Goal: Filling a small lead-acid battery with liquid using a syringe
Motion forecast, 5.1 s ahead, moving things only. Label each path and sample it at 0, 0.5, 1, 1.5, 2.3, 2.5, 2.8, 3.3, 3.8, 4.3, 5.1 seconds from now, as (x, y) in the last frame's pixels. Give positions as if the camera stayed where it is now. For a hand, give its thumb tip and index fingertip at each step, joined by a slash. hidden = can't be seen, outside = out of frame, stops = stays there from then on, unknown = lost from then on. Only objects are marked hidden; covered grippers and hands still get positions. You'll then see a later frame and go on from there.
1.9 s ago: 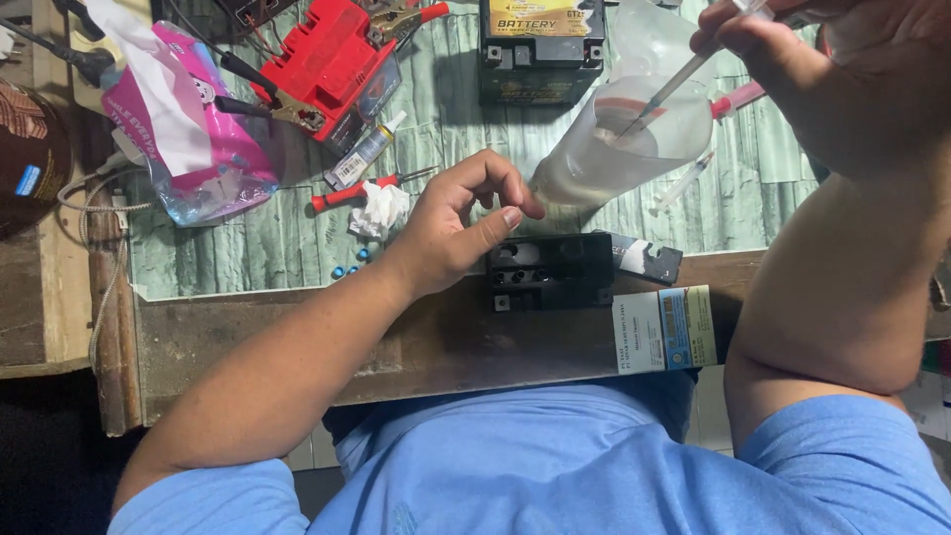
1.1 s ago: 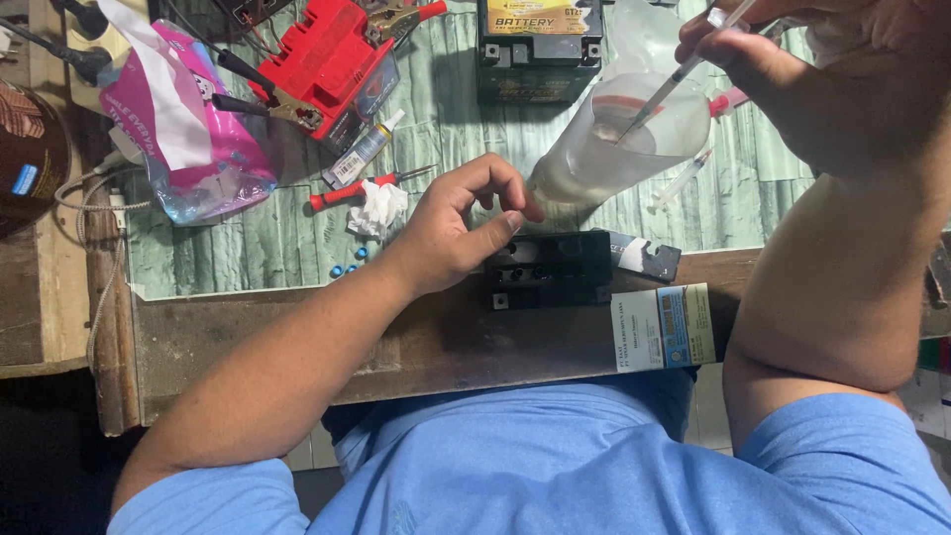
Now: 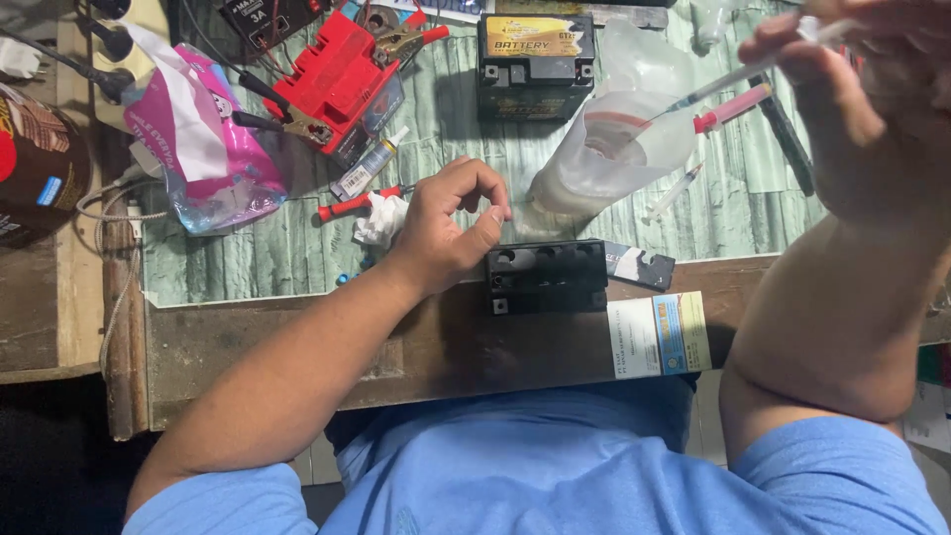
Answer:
thin clear syringe with white plunger and teal needle hub: (743, 74) (830, 144) (783, 177) (779, 170) (768, 177) (764, 174) (768, 172) (780, 181) (821, 197) (730, 269) (616, 261)
left hand: (499, 212)/(496, 219) (500, 211)/(470, 232) (494, 216)/(469, 225) (498, 229)/(472, 231) (495, 231)/(471, 229) (494, 239)/(467, 229) (493, 243)/(468, 229) (494, 237)/(468, 229) (490, 240)/(468, 232) (468, 236)/(481, 234) (510, 225)/(510, 235)
right hand: (802, 51)/(844, 16) (909, 156)/outside (840, 234)/(886, 261) (820, 224)/(866, 251) (798, 229)/(849, 256) (798, 231)/(845, 254) (807, 232)/(849, 257) (819, 237)/(858, 263) (867, 259)/(912, 280) (795, 274)/(866, 280) (640, 258)/(669, 242)

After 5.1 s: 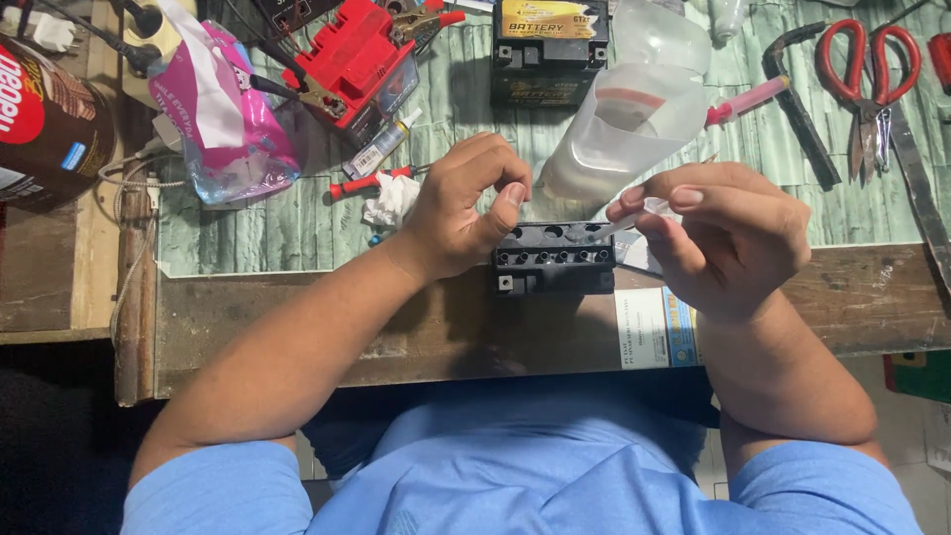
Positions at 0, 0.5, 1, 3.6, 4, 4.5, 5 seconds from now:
thin clear syringe with white plunger and teal needle hub: (627, 221) (600, 223) (595, 229) (645, 217) (658, 209) (617, 217) (638, 210)
right hand: (651, 218)/(683, 199) (611, 223)/(639, 202) (611, 226)/(642, 207) (694, 196)/(740, 177) (686, 187)/(744, 177) (626, 207)/(667, 168) (673, 187)/(723, 168)

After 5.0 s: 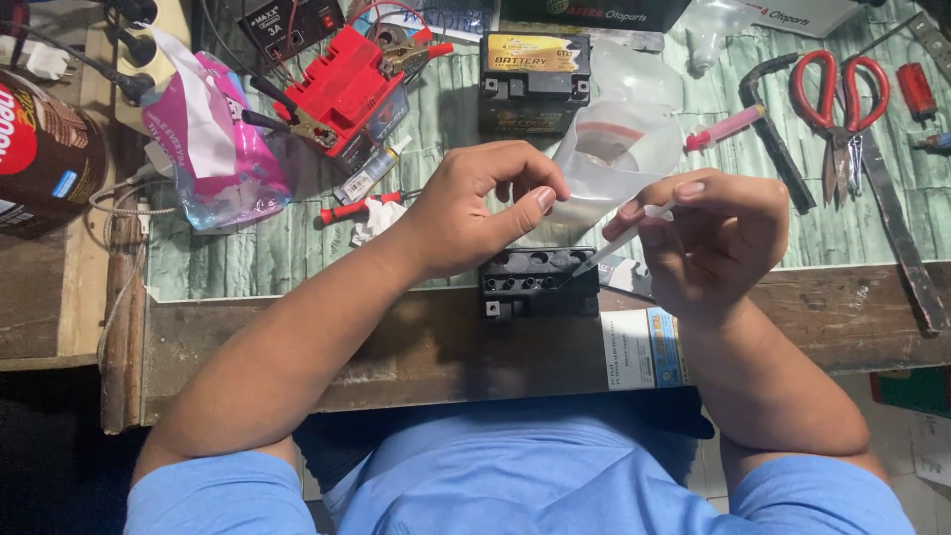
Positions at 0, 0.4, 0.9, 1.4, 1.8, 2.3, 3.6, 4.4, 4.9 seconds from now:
thin clear syringe with white plunger and teal needle hub: (615, 242) (616, 258) (615, 250) (612, 241) (589, 250) (578, 254) (569, 246) stops
left hand: (548, 193)/(559, 199) (555, 196)/(565, 202) (559, 191)/(568, 198) (539, 206)/(547, 215) (570, 245)/(576, 237) (568, 277)/(580, 242) (566, 273)/(567, 258) stops
right hand: (648, 220)/(693, 205) (660, 226)/(703, 214) (652, 223)/(693, 210) (643, 229)/(683, 215) (601, 255)/(631, 241) (571, 261)/(595, 242) (584, 237)/(576, 235) (589, 250)/(596, 230) (592, 242)/(604, 219)

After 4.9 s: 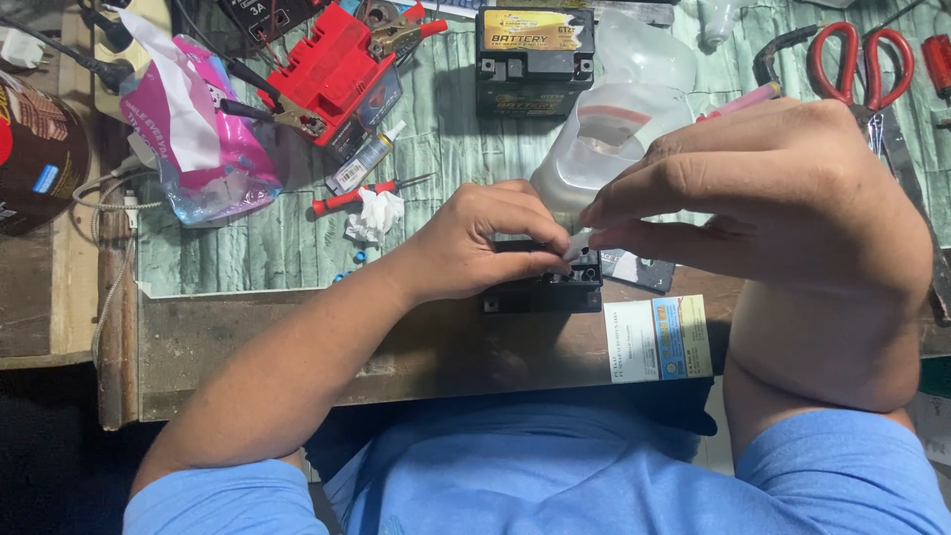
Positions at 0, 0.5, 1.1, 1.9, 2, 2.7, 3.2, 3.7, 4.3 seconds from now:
left hand: (565, 265)/(572, 259) (562, 264)/(571, 256) (563, 265)/(572, 254) (556, 273)/(564, 228) (555, 274)/(562, 230) (556, 270)/(528, 238) (556, 270)/(522, 241) stops
right hand: (598, 240)/(611, 216) (600, 238)/(618, 185) (607, 220)/(648, 159) (602, 223)/(656, 152) (601, 222)/(650, 156) (605, 224)/(655, 150) (599, 223)/(661, 145) (601, 219)/(667, 141) (604, 224)/(673, 143)

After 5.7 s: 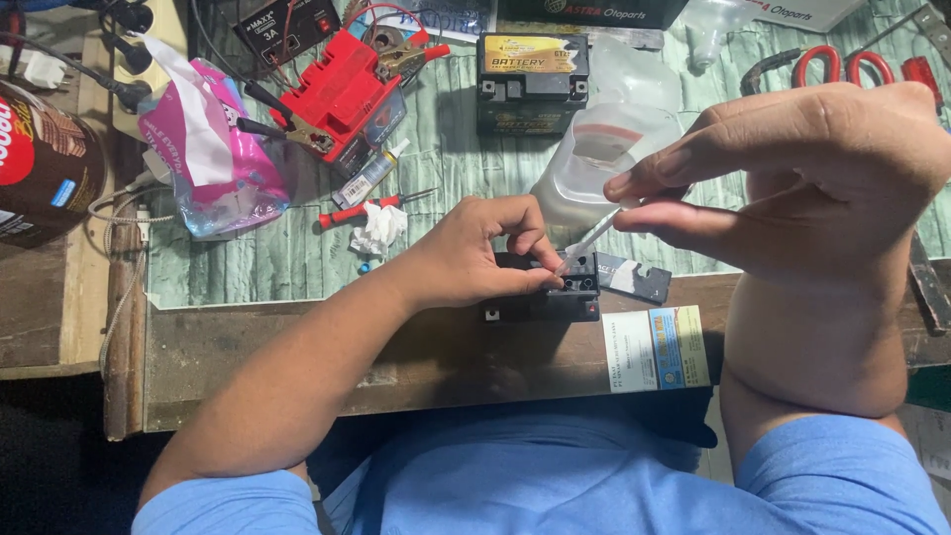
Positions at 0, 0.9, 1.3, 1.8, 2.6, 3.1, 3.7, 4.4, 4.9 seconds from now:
right hand: (597, 228)/(659, 158) (592, 224)/(651, 163) (592, 224)/(656, 161) (594, 231)/(655, 162) (596, 221)/(640, 169) (600, 224)/(649, 159) (608, 227)/(654, 169) (607, 231)/(663, 158) (617, 241)/(663, 157)

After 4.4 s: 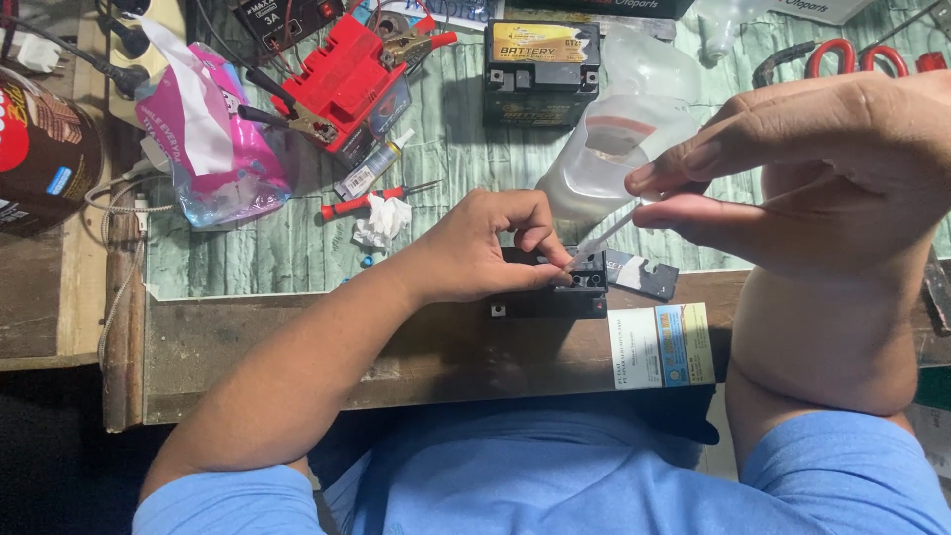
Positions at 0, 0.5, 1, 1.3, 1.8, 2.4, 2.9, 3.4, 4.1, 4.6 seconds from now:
thin clear syringe with white plunger and teal needle hub: (594, 241) (598, 244) (597, 243) (596, 244) (667, 203) (796, 90) (729, 70) (683, 101) stops
left hand: (566, 276)/(518, 250) (565, 279)/(516, 250) (565, 281)/(517, 249) (565, 283)/(521, 252) (564, 262)/(528, 243) (552, 232)/(538, 237) stops
right hand: (620, 227)/(682, 152) (630, 237)/(681, 150) (616, 274)/(565, 186) (610, 265)/(552, 211) (641, 245)/(612, 171) (845, 71)/(815, 55) (772, 22)/(748, 4) outside/(801, 63) outside/(782, 70) outside/(781, 48)

